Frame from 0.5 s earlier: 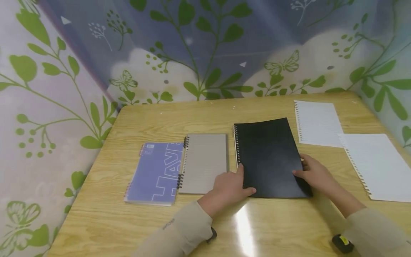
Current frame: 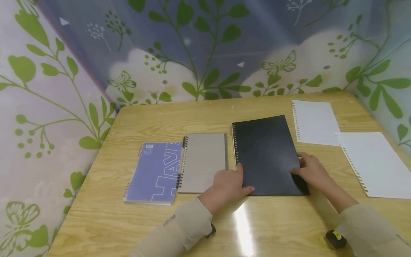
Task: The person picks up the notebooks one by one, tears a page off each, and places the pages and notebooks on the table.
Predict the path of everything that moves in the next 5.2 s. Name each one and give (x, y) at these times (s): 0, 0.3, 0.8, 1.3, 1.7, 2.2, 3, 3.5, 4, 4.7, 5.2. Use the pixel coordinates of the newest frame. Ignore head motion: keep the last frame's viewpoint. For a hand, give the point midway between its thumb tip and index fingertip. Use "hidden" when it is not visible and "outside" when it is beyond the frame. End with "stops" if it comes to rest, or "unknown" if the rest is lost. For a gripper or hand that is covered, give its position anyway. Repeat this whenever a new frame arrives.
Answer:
black spiral notebook: (267, 156) (264, 151) (245, 154) (238, 157) (233, 152) (233, 152) (233, 152) hidden hidden hidden hidden
white lined notebook page: hidden (267, 156) (267, 156) (267, 156) (260, 151) (260, 148) (262, 148) stops
left hand: (244, 172) (240, 146) (220, 135) (188, 153) (183, 155) (210, 144) (230, 139) unknown
right hand: (288, 159) (277, 134) (226, 148) unknown

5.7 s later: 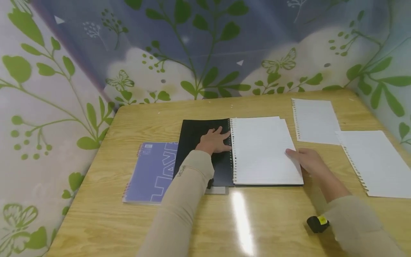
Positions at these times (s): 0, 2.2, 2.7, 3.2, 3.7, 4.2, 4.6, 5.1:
black spiral notebook: hidden (235, 151) (234, 151) (235, 151) (237, 149) (251, 149) (264, 144) (266, 146)
white lined notebook page: (265, 151) hidden hidden (346, 204) stops

